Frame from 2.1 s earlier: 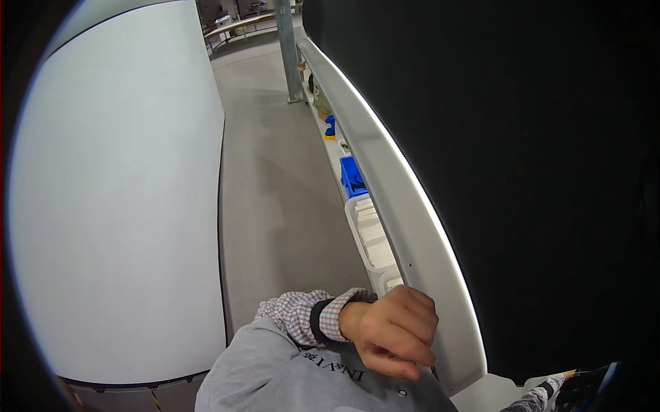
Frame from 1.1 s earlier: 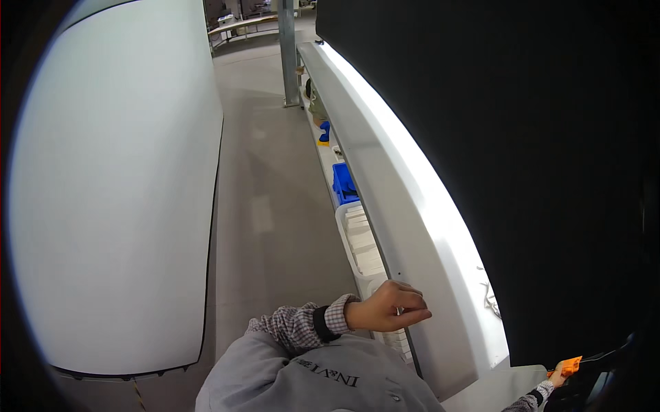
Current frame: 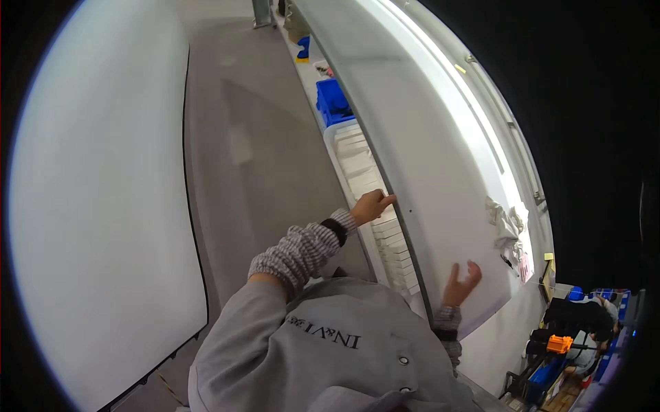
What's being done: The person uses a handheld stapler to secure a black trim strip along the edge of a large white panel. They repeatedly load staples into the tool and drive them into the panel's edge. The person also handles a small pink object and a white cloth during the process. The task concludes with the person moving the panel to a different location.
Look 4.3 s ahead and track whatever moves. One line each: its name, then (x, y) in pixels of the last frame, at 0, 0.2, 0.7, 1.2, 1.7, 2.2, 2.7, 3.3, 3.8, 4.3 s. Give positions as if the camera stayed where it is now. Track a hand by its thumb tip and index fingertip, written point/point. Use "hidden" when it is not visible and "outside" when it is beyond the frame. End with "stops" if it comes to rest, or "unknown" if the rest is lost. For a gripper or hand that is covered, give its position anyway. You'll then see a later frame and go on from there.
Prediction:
thin metal strip: hidden hidden hidden hidden hidden hidden (339, 77) (299, 71) (277, 57) (297, 105)
left hand: (393, 196)/(384, 206) (403, 198)/(398, 203) (409, 212)/(400, 216) (329, 128)/(326, 134) (285, 114)/(284, 118) (258, 101)/(257, 104) (263, 98)/(262, 101) (274, 71)/(273, 71) (266, 58)/(266, 61) (286, 100)/(286, 105)
right hand: (455, 267)/(472, 262) (410, 260)/(432, 244) (418, 265)/(438, 251) (325, 135)/(327, 130) (318, 78)/(320, 79) (328, 80)/(328, 80) (338, 74)/(339, 78) (307, 68)/(308, 71) (288, 53)/(289, 58) (306, 107)/(307, 114)

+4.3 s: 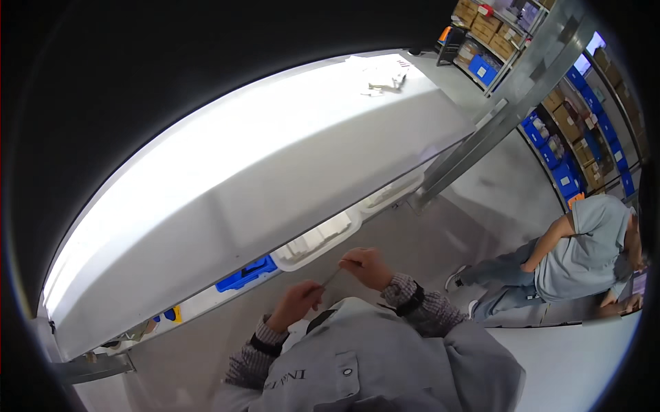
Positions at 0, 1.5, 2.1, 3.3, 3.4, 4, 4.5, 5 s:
thin metal strip: (330, 277) hidden hidden hidden hidden (400, 70) stops
left hand: (321, 291)/(323, 291) (397, 73)/(396, 75) (392, 69)/(386, 72) (394, 66)/(388, 69) (395, 66)/(388, 69) (397, 68)/(394, 69) (397, 69)/(393, 70) (403, 71)/(397, 69)
right hand: (341, 263)/(344, 262) (407, 62)/(409, 64) (404, 66)/(406, 68) (401, 68)/(402, 68) (402, 68)/(403, 67) (400, 69)/(400, 68) stops

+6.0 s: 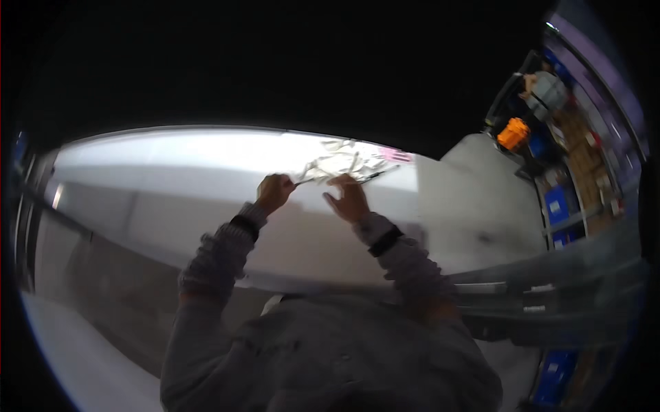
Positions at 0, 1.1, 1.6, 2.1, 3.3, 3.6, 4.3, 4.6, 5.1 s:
thin metal strip: (303, 182) (243, 237) (109, 326) hidden hidden hidden hidden hidden hidden
left hand: (297, 186)/(291, 188) (242, 251)/(244, 248) (123, 343)/(129, 337) unknown
right hand: (326, 195)/(331, 185) (230, 231)/(234, 233) (96, 310)/(107, 311) unknown

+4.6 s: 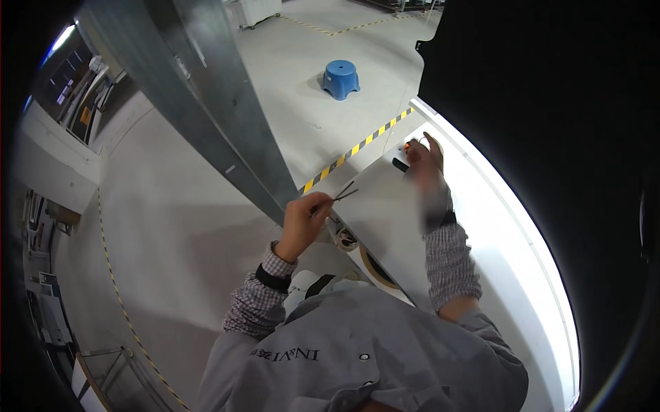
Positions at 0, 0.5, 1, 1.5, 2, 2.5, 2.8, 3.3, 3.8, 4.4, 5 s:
black handheld stapler: (408, 165) (424, 174) stops
thin metal strip: (342, 194) (337, 165) (360, 136) (385, 145) (385, 145) (384, 146) (379, 145) (384, 149) (388, 151) (377, 144) (374, 141)
left hand: (329, 206)/(329, 203) (321, 168)/(322, 167) (346, 135)/(345, 134) (368, 137)/(366, 138) (371, 137)/(370, 139) (370, 140)/(368, 141) (365, 136)/(363, 135) (369, 143)/(370, 143) (374, 145)/(374, 146) (373, 149)/(375, 139) (380, 146)/(381, 146)
right hand: (416, 140)/(420, 132) (416, 130)/(406, 131) (409, 150)/(401, 153) (404, 152)/(395, 155) (403, 153)/(393, 157) (389, 153)/(384, 151) (390, 154)/(385, 153) (391, 154)/(386, 157) (396, 159)/(390, 157) stops

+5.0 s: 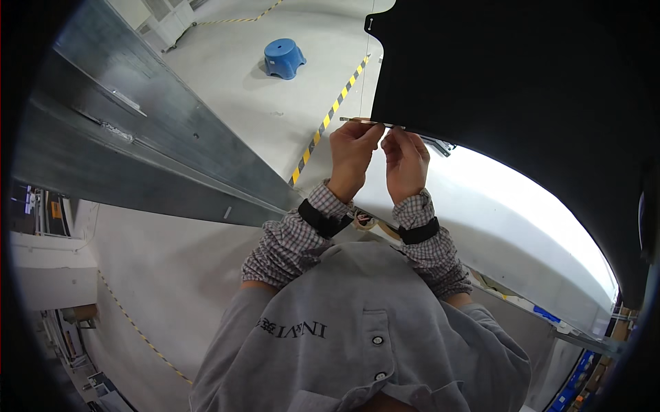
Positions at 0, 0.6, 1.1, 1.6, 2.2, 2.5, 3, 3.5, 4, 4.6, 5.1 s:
black handheld stapler: (438, 146) (438, 146) (438, 146) (424, 151) (385, 179) (374, 173) (369, 169) (365, 173) (366, 172) (386, 182) (385, 181)
thin metal strip: (372, 123) (368, 110) (372, 111) (371, 121) (376, 130) (375, 136) (376, 140) (378, 145) (378, 146) (385, 150) (371, 121)
left hand: (382, 127)/(382, 126) (386, 116)/(385, 119) (390, 117)/(387, 120) (387, 127)/(385, 128) (389, 136)/(389, 137) (392, 139)/(392, 136) (395, 142)/(395, 143) (395, 146)/(394, 148) (394, 148)/(393, 149) (402, 155)/(402, 157) (384, 123)/(383, 124)
right hand: (398, 131)/(396, 131) (389, 119)/(390, 117) (392, 155)/(397, 139) (421, 162)/(441, 147) (382, 200)/(390, 179) (377, 192)/(386, 174) (376, 193)/(382, 180) (376, 194)/(380, 179) (378, 195)/(381, 181) (384, 190)/(392, 185) (387, 199)/(394, 184)

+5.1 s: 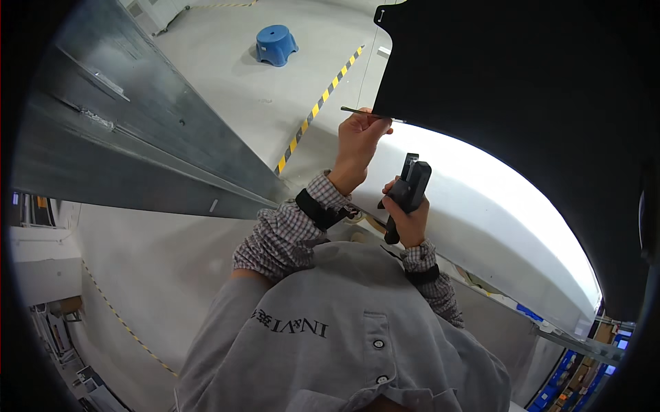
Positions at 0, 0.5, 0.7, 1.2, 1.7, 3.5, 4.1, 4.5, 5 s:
black handheld stapler: (407, 192) (406, 190) (396, 194) (265, 243) (144, 247) (269, 26) (326, 24) (336, 30) (338, 17)
thin metal strip: (371, 114) (357, 89) (368, 59) (368, 59) hidden hidden hidden (365, 73) (330, 59)
left hand: (390, 119)/(389, 119) (375, 98)/(372, 92) (367, 111)/(368, 104) (274, 224)/(273, 226) (169, 261)/(173, 260) (274, 41)/(272, 45) (375, 56)/(379, 69) (369, 80)/(373, 95) (343, 67)/(341, 68)
right hand: (386, 199)/(394, 183) (387, 203)/(394, 184) (384, 206)/(386, 189) (298, 238)/(293, 223) (180, 250)/(180, 242) (270, 54)/(277, 56) (323, 46)/(324, 53) (330, 51)/(330, 60) (331, 39)/(328, 47)

